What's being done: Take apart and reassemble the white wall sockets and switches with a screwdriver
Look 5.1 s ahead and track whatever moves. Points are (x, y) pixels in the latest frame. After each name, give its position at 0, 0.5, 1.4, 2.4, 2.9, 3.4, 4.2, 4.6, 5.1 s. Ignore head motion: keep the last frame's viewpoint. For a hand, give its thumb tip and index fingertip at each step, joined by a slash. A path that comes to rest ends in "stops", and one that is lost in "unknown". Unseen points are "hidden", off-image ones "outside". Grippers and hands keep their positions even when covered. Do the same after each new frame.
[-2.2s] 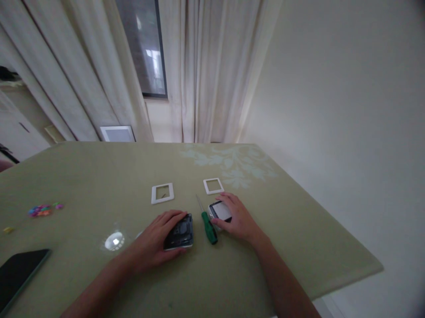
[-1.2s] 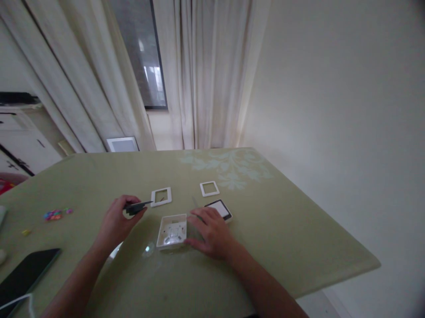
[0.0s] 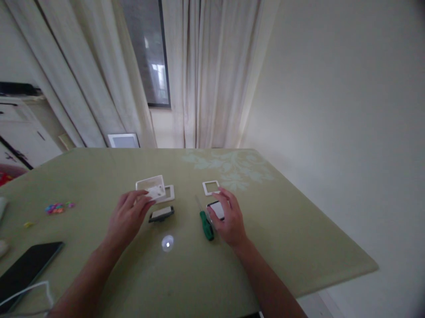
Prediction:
white plastic back box: (151, 187) (144, 191) (132, 197) stops
green-handled screwdriver: (204, 218) (204, 218) (204, 218) (187, 217) (199, 245) (230, 183) (214, 179) (213, 183) (202, 192)
black switch in white box: (217, 211) (219, 213) (219, 215) (208, 221) (204, 222) (205, 222) (194, 224) stops
white rocker cover: (220, 208) (223, 208) (223, 210) (212, 215) (210, 216) (208, 218) (197, 219) stops
white rocker cover: (214, 209) (216, 209) (215, 211) (204, 218) (202, 219) (201, 221) (190, 225) (190, 227) hidden
right hand: (209, 210)/(211, 195) (213, 215)/(215, 199) (213, 218)/(216, 201) (204, 217)/(205, 205) (200, 227)/(195, 217) (212, 175)/(215, 177) (206, 171)/(211, 182) (226, 172)/(217, 195) (211, 195)/(200, 204)

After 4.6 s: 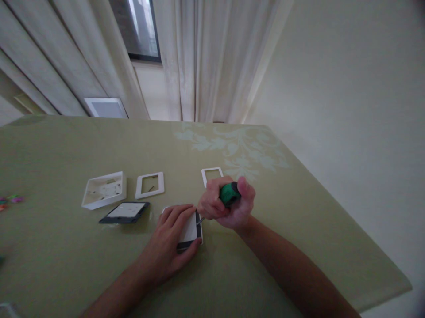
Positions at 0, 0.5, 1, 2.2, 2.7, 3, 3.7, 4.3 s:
green-handled screwdriver: (221, 200) (210, 240) outside (252, 281) (251, 256) (254, 269) (252, 259) (243, 259)
black switch in white box: (187, 228) (189, 231) (210, 276) (201, 261) (198, 253) stops
white rocker cover: (191, 226) (192, 229) (210, 277) (202, 263) (199, 252) stops
left hand: (196, 235)/(198, 212) (197, 239)/(203, 218) (217, 295)/(228, 274) (209, 279)/(219, 257) (205, 267)/(213, 244) (207, 266)/(213, 244) (207, 266)/(214, 247) (209, 261)/(214, 242)
right hand: (246, 178)/(225, 211) (218, 239)/(194, 259) unknown

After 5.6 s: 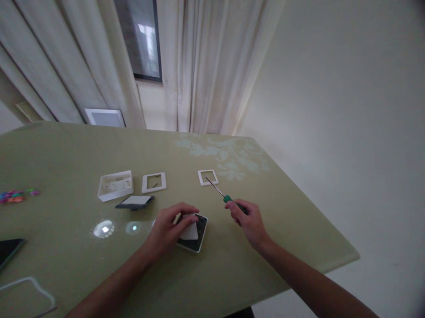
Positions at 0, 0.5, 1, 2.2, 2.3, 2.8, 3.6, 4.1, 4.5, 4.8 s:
green-handled screwdriver: (228, 201) (214, 190) (212, 191) (212, 191) (212, 191) (213, 189) (224, 187) (222, 199) (215, 206) (212, 207)
black switch in white box: (192, 233) (192, 233) (192, 233) (192, 233) (192, 233) (192, 233) (193, 232) (191, 224) (192, 220) (193, 220)
white rocker cover: (192, 230) (185, 220) (184, 218) (184, 225) (184, 225) (189, 213) (216, 195) stops
white rocker cover: (185, 233) (185, 233) (185, 233) (185, 233) (185, 233) (185, 233) (186, 226) stops
left hand: (197, 214)/(198, 214) (177, 208)/(180, 210) (175, 209)/(175, 210) (186, 228)/(176, 218) (185, 229)/(176, 216) (185, 212)/(186, 207) (196, 234)/(201, 204) (199, 230)/(197, 206) (199, 224)/(196, 203) (200, 221)/(200, 206)
right hand: (228, 201)/(226, 211) (213, 190)/(210, 198) (213, 192)/(209, 201) (212, 192)/(209, 201) (212, 191)/(209, 200) (212, 192)/(211, 199) (217, 191)/(220, 198) (226, 193)/(227, 194) (216, 204)/(221, 206) (213, 203)/(218, 206)

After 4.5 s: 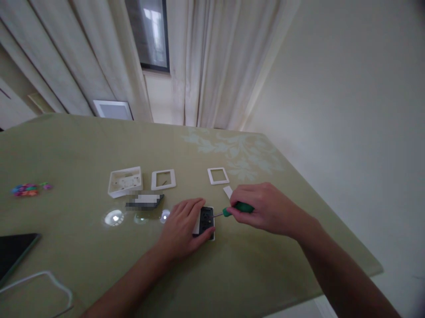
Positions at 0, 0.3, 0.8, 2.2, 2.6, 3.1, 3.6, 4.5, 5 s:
green-handled screwdriver: (230, 211) (226, 212) (233, 211) (251, 179) (249, 182) (243, 200) (218, 189) (217, 203) (217, 201)
black switch in white box: (203, 223) (203, 222) (203, 222) (197, 230) (197, 230) (196, 221) stops
white rocker cover: (197, 223) (198, 226) (198, 226) hidden (220, 206) (220, 206) (220, 206) hidden hidden
left hand: (210, 226)/(207, 204) (210, 223)/(211, 207) (209, 222)/(210, 207) (222, 188)/(226, 191) (210, 198)/(209, 191) (202, 229)/(201, 202) (200, 233)/(201, 203) (199, 235)/(202, 205) (199, 238)/(203, 206)
right hand: (231, 209)/(236, 211) (227, 208)/(232, 211) (232, 203)/(238, 209) (262, 178)/(252, 182) (252, 181)/(248, 182) (246, 182)/(251, 182) (216, 176)/(220, 177) (208, 202)/(210, 203) (213, 203)/(212, 201)

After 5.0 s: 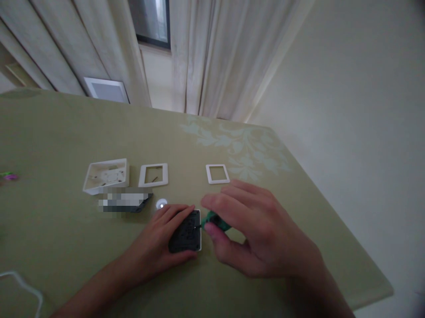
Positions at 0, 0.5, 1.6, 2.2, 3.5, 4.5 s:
green-handled screwdriver: (212, 220) (208, 226) (208, 220) (207, 220) (211, 210) (197, 208)
black switch in white box: (186, 231) (185, 232) (186, 232) (186, 233) (186, 250) (193, 235)
left hand: (191, 247)/(197, 210) (191, 247)/(197, 209) (193, 248)/(197, 210) (192, 247)/(197, 210) (201, 219)/(197, 218) (188, 247)/(192, 213)
right hand: (207, 225)/(206, 218) (212, 218)/(209, 218) (212, 225)/(201, 212) (210, 225)/(192, 194) (185, 211)/(190, 188) (176, 219)/(182, 185)

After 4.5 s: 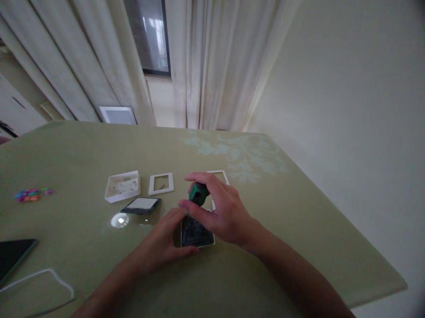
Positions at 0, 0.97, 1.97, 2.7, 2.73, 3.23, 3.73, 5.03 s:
green-handled screwdriver: (196, 198) (194, 201) (195, 213) (196, 226) (196, 226) (198, 214) (196, 211) (195, 210)
black switch in white box: (197, 231) (196, 231) (200, 237) (200, 238) (200, 238) (202, 237) (202, 238) (201, 240)
left hand: (194, 244)/(196, 214) (196, 246)/(198, 213) (200, 250)/(203, 222) unknown
right hand: (181, 206)/(184, 181) (185, 205)/(180, 180) (193, 214)/(187, 208) (190, 224)/(196, 226) (190, 225)/(195, 225) (197, 212)/(198, 213) (191, 213)/(186, 198) (180, 220)/(164, 196)

